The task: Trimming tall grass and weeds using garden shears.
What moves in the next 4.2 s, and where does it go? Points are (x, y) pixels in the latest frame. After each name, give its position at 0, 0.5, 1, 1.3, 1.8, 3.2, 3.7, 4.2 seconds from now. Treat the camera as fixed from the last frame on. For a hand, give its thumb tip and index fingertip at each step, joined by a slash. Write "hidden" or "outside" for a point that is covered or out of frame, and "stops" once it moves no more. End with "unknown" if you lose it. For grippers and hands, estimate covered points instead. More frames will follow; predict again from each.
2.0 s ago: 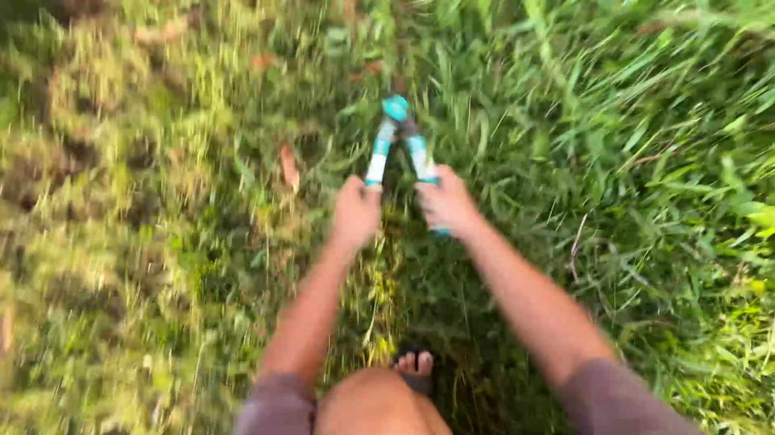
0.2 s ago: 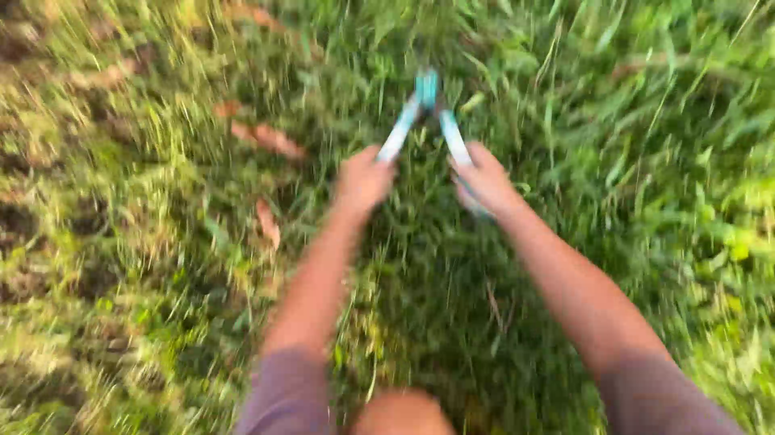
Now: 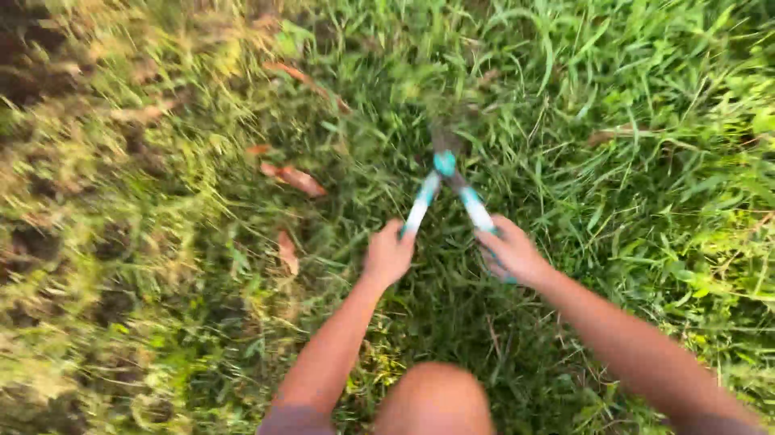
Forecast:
teal and white garden shears: (444, 164) (466, 180) (445, 161) (428, 120) (436, 199) (425, 27) outside (387, 120)
left hand: (413, 235)/(406, 233) (388, 210)/(386, 213) (393, 222)/(386, 219) (425, 202)/(419, 208) (366, 250)/(369, 248) (403, 135)/(400, 134) (392, 82)/(385, 85) (405, 196)/(396, 204)
right hand: (478, 234)/(479, 229) (536, 231)/(526, 232) (509, 207)/(508, 210) (468, 195)/(467, 194) (517, 234)/(513, 236) (471, 136)/(466, 133) (424, 70)/(423, 59) (432, 177)/(432, 178)

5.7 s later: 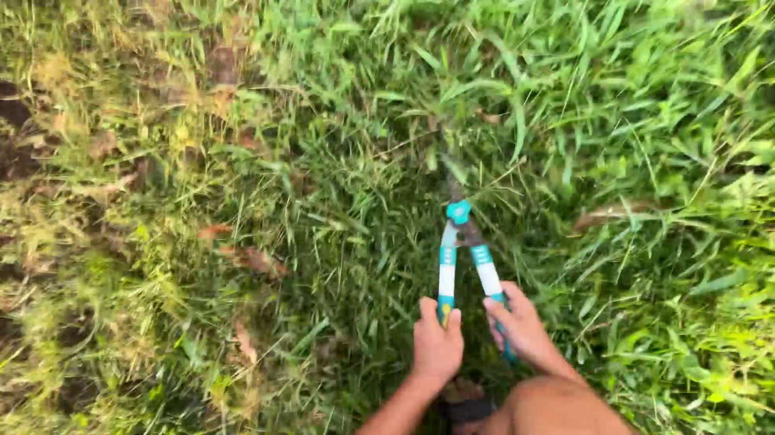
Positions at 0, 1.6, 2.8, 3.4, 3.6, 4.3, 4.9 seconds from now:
teal and white garden shears: (458, 214) (508, 36) (578, 217) (761, 54) (616, 241) (651, 202) (637, 191)
left hand: (456, 313)/(441, 311) (436, 150)/(432, 148) (505, 270)/(498, 263) (571, 122)/(571, 117) (504, 212)/(507, 210) (567, 243)/(556, 236) (557, 182)/(537, 182)
right hand: (490, 303)/(488, 292) (511, 162)/(510, 155) (560, 306)/(560, 301) (721, 210)/(724, 195) (647, 357)/(630, 340) (621, 289)/(617, 284) (661, 282)/(649, 273)

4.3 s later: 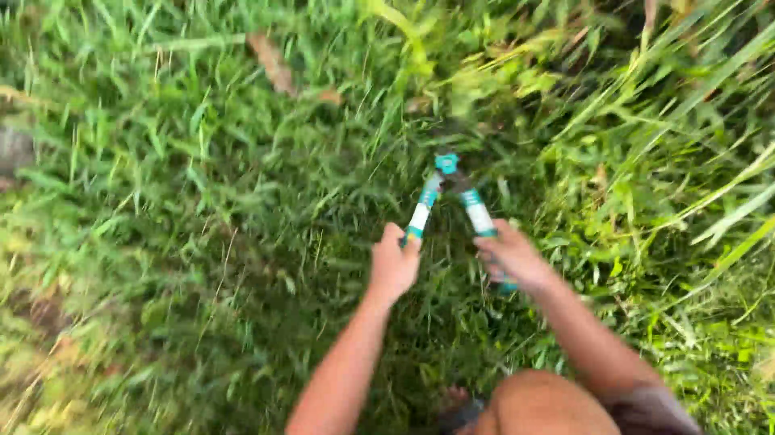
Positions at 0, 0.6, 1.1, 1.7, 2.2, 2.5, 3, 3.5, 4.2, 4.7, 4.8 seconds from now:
teal and white garden shears: (447, 166) (428, 168) (412, 245) (370, 172) (330, 168) (333, 192) (274, 149) (282, 156) (376, 175) (367, 122) (337, 77)
left hand: (415, 245)/(408, 243) (365, 213)/(355, 220) (338, 302)/(339, 290) (374, 254)/(373, 250) (337, 240)/(339, 245) (273, 259)/(274, 257) (282, 226)/(278, 228) (287, 224)/(290, 230) (311, 235)/(308, 234) (325, 180)/(319, 186) (350, 163)/(347, 163)
right hand: (483, 244)/(481, 239) (504, 216)/(495, 212) (500, 288)/(490, 275) (411, 241)/(413, 238) (387, 219)/(387, 212) (417, 222)/(412, 217) (329, 197)/(333, 185) (338, 207)/(338, 201) (460, 216)/(455, 212) (427, 180)/(427, 175) (381, 151)/(385, 140)

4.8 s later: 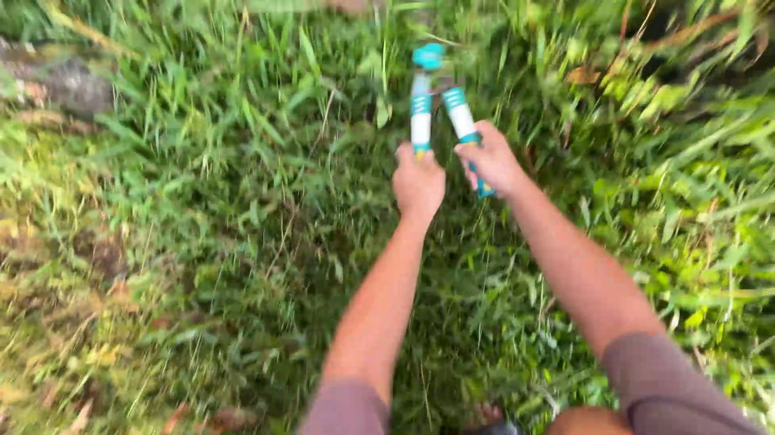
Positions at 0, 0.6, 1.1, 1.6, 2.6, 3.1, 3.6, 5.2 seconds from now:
teal and white garden shears: (429, 60) (378, 113) (370, 136) (403, 145) (467, 281) (579, 307) (700, 423) (600, 332)
left hand: (425, 156)/(420, 156) (348, 205)/(343, 205) (315, 213)/(312, 209) (328, 200)/(325, 202) (432, 367)/(428, 366) (505, 386)/(496, 377) outside/(546, 434) (488, 324)/(480, 314)
right hand: (460, 148)/(465, 137) (444, 179)/(443, 160) (441, 196)/(436, 182) (487, 204)/(480, 197) (502, 379)/(503, 363) (558, 427)/(565, 408) outside (590, 434)/(585, 412)

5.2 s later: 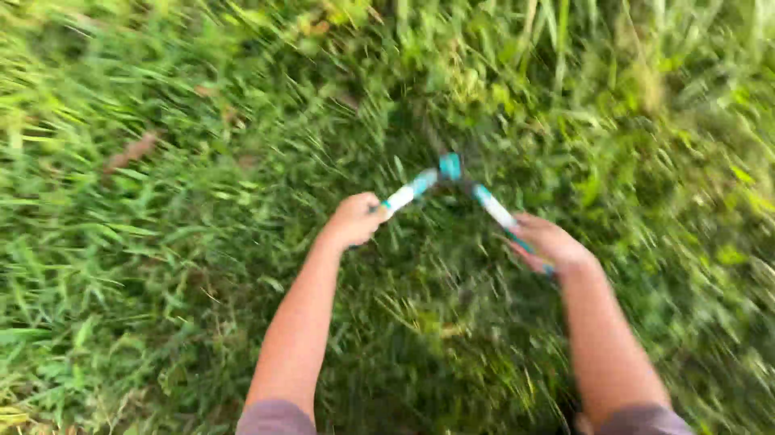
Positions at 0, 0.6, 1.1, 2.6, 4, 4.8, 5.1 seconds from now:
teal and white garden shears: (451, 168) (488, 137) (487, 130) (309, 169) (339, 162) (313, 120) (275, 106)
left hand: (386, 223)/(380, 224) (474, 199)/(469, 200) (442, 177)/(437, 171) (317, 268)/(314, 266) (304, 239)/(300, 234) (285, 190)/(285, 189) (272, 170)/(269, 174)
right hand: (508, 234)/(500, 227) (511, 202)/(514, 195) (530, 187)/(528, 181) (378, 240)/(372, 235) (407, 200)/(406, 202) (386, 152)/(383, 153) (331, 132)/(334, 133)

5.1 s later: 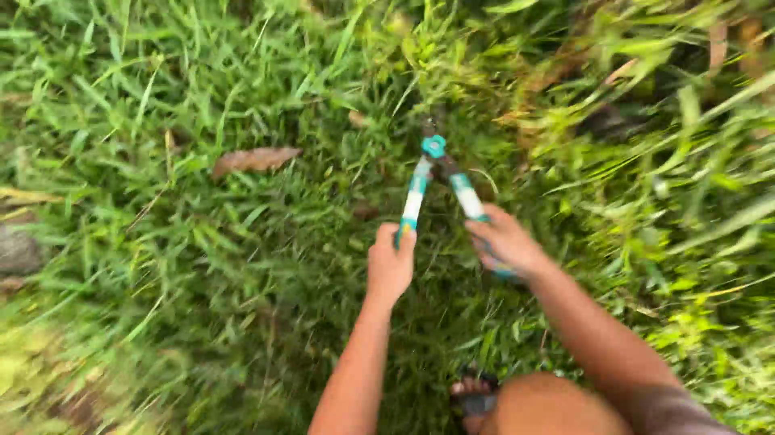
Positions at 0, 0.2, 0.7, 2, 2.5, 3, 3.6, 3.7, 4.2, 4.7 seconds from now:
teal and white garden shears: (434, 149) (412, 190) (287, 200) hidden hidden hidden hidden hidden outside outside
left hand: (397, 224)/(387, 218) (351, 266)/(350, 262) (204, 393)/(203, 369) unknown
right hand: (478, 212)/(479, 208) (482, 231)/(477, 232) (449, 327)/(424, 304) unknown

